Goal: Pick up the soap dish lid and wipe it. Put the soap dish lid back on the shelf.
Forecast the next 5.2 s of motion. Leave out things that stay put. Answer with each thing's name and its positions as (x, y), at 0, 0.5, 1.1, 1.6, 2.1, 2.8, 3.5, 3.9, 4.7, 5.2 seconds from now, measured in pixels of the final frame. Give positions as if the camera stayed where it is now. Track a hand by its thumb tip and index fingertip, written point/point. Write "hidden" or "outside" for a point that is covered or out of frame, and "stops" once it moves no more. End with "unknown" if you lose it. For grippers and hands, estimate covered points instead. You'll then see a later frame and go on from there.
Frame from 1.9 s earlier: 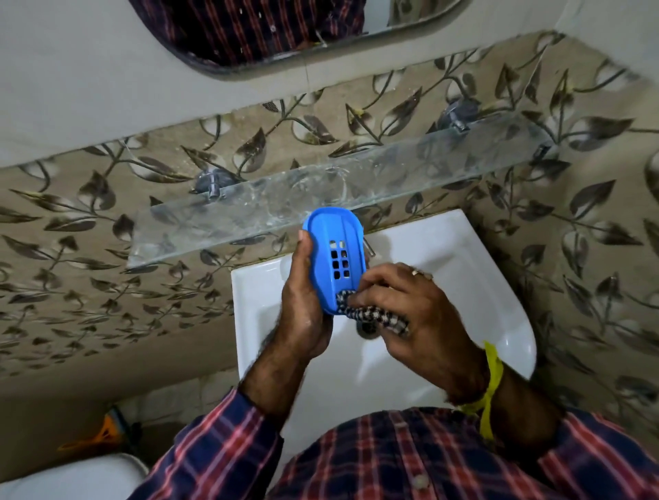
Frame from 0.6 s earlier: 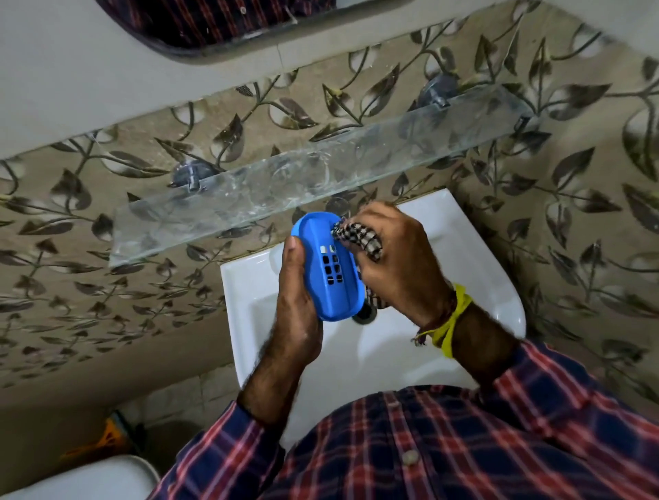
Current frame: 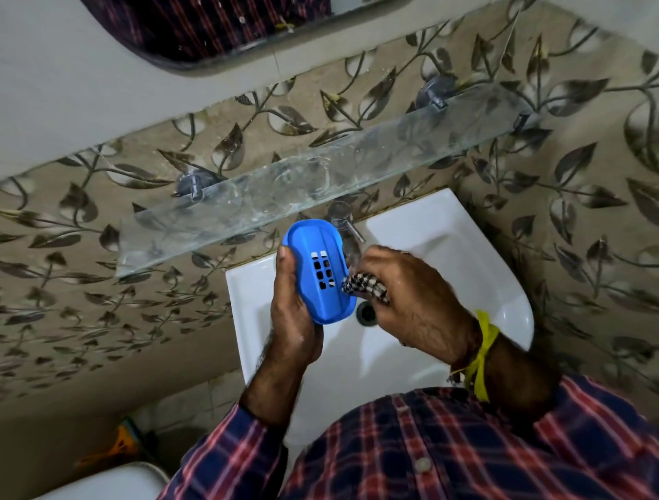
blue slotted soap dish: (320, 270) (333, 270) (329, 270) (311, 264) (298, 300) (310, 322) (287, 239) (291, 181) (284, 182) (284, 182)
black and white checkered cloth: (366, 288) (375, 312) (348, 288) (360, 286) (375, 299) (390, 336) (357, 323) (382, 295) (383, 290) (404, 283)
left hand: (287, 250)/(329, 243) (305, 250)/(347, 241) (296, 250)/(346, 241) (277, 241)/(332, 239) (267, 286)/(304, 279) (320, 329)/(312, 316) (311, 277)/(259, 225) (313, 213)/(264, 152) (325, 273)/(301, 252) (313, 294)/(276, 255)
right hand: (361, 288)/(347, 276) (346, 321)/(339, 307) (351, 293)/(326, 274) (365, 277)/(344, 278) (354, 298)/(350, 291) (370, 310)/(365, 308) (335, 297)/(336, 291) (363, 267)/(365, 263) (363, 264)/(364, 261) (389, 258)/(391, 252)

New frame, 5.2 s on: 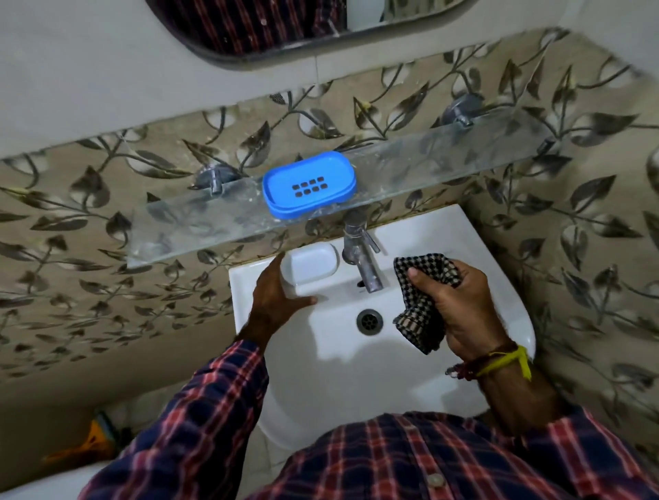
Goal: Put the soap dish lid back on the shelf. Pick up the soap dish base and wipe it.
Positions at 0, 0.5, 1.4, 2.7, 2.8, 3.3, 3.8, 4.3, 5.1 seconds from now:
white printed soap dish cover: (310, 264) (328, 280) (391, 323) (381, 300) (377, 283) (374, 298) (375, 288) (398, 285) (385, 290)
black and white checkered cloth: (422, 297) (435, 310) (409, 317) (408, 300) (405, 316) (407, 314) (414, 329) (434, 303) (416, 304)
left hand: (320, 299)/(284, 257) (297, 306)/(320, 267) (391, 306)/(376, 266) (369, 258)/(391, 252) (357, 243)/(383, 240) (356, 256)/(390, 259) (348, 234)/(393, 252) (389, 276)/(386, 236) (366, 239)/(391, 249)
right hand: (407, 270)/(411, 265) (423, 282)/(428, 280) (385, 294)/(386, 286) (384, 274)/(383, 259) (375, 300)/(374, 290) (375, 304)/(383, 282) (374, 329)/(392, 298) (406, 276)/(409, 264) (383, 294)/(399, 270)

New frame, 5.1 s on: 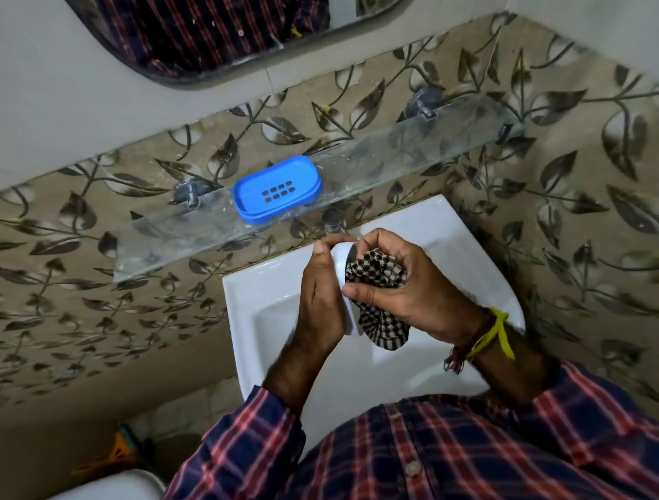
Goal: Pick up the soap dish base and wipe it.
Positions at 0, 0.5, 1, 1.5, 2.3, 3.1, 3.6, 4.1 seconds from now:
white printed soap dish cover: (345, 283) (340, 277) (332, 272) (342, 276) (327, 279) (356, 314) (349, 295) (342, 292)
black and white checkered cloth: (378, 295) (376, 306) (378, 301) (380, 301) (385, 294) (359, 285) (368, 303) (354, 288)
left hand: (324, 236)/(356, 243) (312, 240)/(347, 239) (303, 231)/(324, 226) (325, 257)/(344, 235) (276, 242)/(335, 241) (320, 270)/(364, 267) (309, 251)/(353, 246) (298, 257)/(360, 251)
right hand: (345, 287)/(360, 263) (340, 290)/(355, 272) (337, 288)/(355, 269) (343, 274)/(356, 259) (353, 280)/(366, 260) (350, 291)/(342, 273) (358, 324)/(353, 300) (348, 297)/(347, 280)

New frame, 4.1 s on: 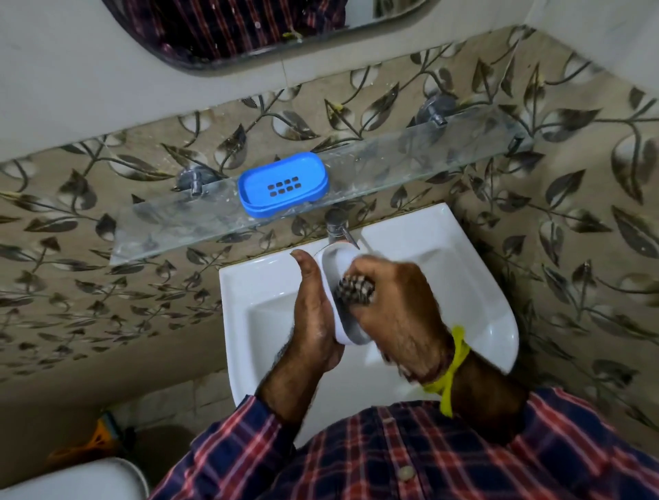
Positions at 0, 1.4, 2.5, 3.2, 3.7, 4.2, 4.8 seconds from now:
white printed soap dish cover: (342, 293) (321, 302) (314, 309) (316, 309) (329, 300) (318, 316) (322, 310)
black and white checkered cloth: (354, 290) (336, 299) (342, 310) (354, 298) (347, 285) (338, 307) (356, 297)
left hand: (300, 255)/(362, 254) (323, 294)/(320, 284) (315, 303)/(318, 293) (314, 289)/(317, 276) (318, 282)/(321, 279) (301, 297)/(308, 281) (307, 295)/(313, 290)
right hand: (348, 298)/(347, 281) (339, 292)/(315, 278) (338, 301)/(320, 294) (342, 297)/(337, 271) (346, 281)/(338, 257) (331, 303)/(313, 289) (357, 287)/(336, 273)

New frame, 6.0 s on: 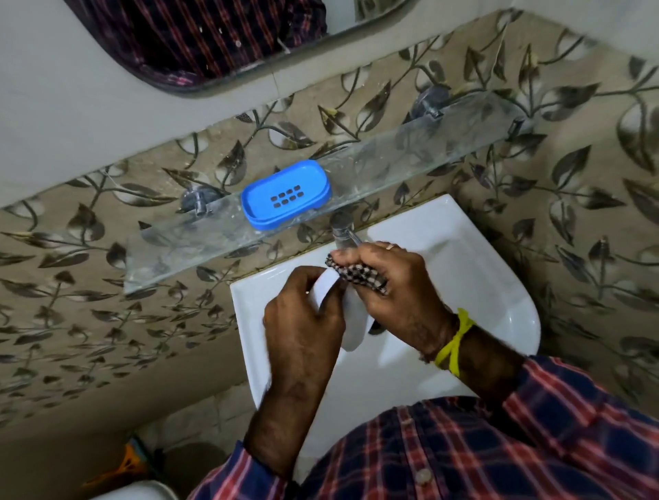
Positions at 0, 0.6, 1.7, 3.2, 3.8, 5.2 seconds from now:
white printed soap dish cover: (343, 306) (334, 283) (340, 308) (333, 302) (320, 289) (339, 314)
black and white checkered cloth: (358, 274) (376, 265) (395, 269) (359, 310) (369, 333) (347, 265)
left hand: (334, 276)/(331, 274) (312, 261)/(309, 262) (316, 274)/(338, 259) (300, 264)/(359, 265) (283, 256)/(330, 250) (307, 275)/(342, 267)
right hand: (353, 273)/(340, 251) (366, 261)/(358, 240) (374, 259)/(373, 242) (358, 307)/(331, 290) (362, 326)/(338, 315) (340, 267)/(319, 255)

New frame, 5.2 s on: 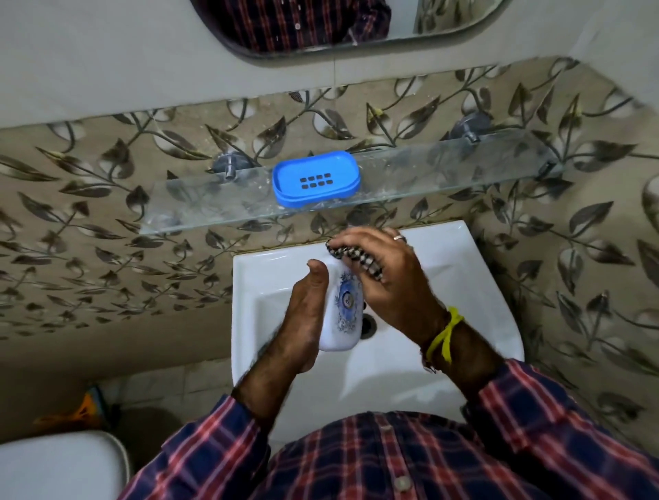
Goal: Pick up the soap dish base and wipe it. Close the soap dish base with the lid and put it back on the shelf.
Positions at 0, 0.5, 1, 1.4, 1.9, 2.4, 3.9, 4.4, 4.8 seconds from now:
blue slotted soap dish: (316, 178) (316, 178) (316, 178) (316, 178) (316, 178) (316, 178) (316, 178) (315, 179) (361, 209)
white printed soap dish cover: (342, 303) (332, 287) (345, 278) (309, 306) (281, 339) (265, 349) (267, 291) (261, 270) (255, 238)
black and white checkered cloth: (359, 259) (367, 325) (383, 320) (405, 310) (410, 338) (332, 320) (290, 269) stops
left hand: (324, 256)/(353, 261) (312, 254)/(322, 239) (345, 280)/(342, 247) (333, 287)/(297, 261) (269, 311)/(256, 311) (238, 336)/(251, 328) (267, 267)/(241, 261) (267, 252)/(231, 228) (242, 215)/(256, 200)
right hand: (352, 259)/(336, 242) (355, 284)/(355, 286) (363, 286)/(358, 290) (393, 270)/(395, 275) (392, 304)/(402, 315) (334, 305)/(333, 296) (330, 191)/(343, 180) (336, 203)/(337, 144) (369, 197)/(377, 150)

